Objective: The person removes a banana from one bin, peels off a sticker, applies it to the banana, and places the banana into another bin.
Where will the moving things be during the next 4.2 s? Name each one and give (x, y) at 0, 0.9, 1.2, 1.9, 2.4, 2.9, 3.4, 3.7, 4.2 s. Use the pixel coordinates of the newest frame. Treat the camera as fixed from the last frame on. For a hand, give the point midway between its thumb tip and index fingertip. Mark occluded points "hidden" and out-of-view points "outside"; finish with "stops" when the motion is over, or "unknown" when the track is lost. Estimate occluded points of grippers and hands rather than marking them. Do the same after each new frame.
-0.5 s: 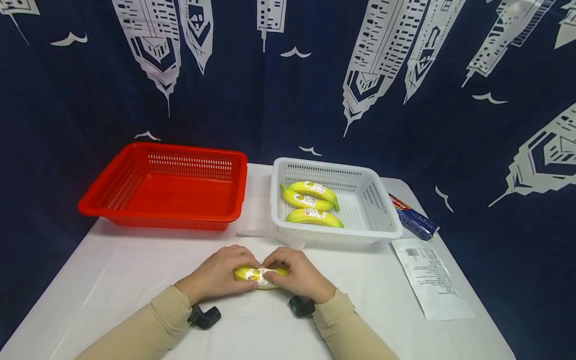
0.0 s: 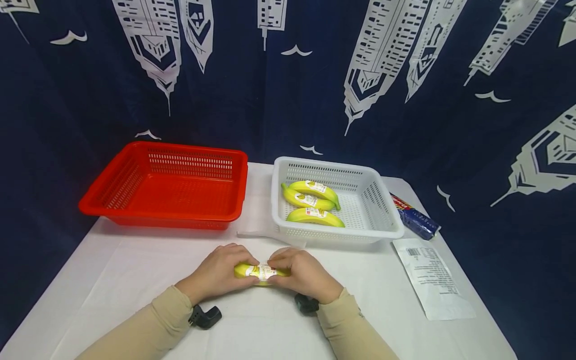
yellow banana with sticker: (262, 274) (260, 275) (261, 274) (283, 291) (316, 223) (311, 218) (308, 219) (308, 220) hidden
left hand: (265, 274) (260, 268) (260, 267) (283, 221) stops
right hand: (273, 274) (278, 274) (278, 275) (304, 292) (337, 230) (335, 221) (330, 219) (329, 220) unknown

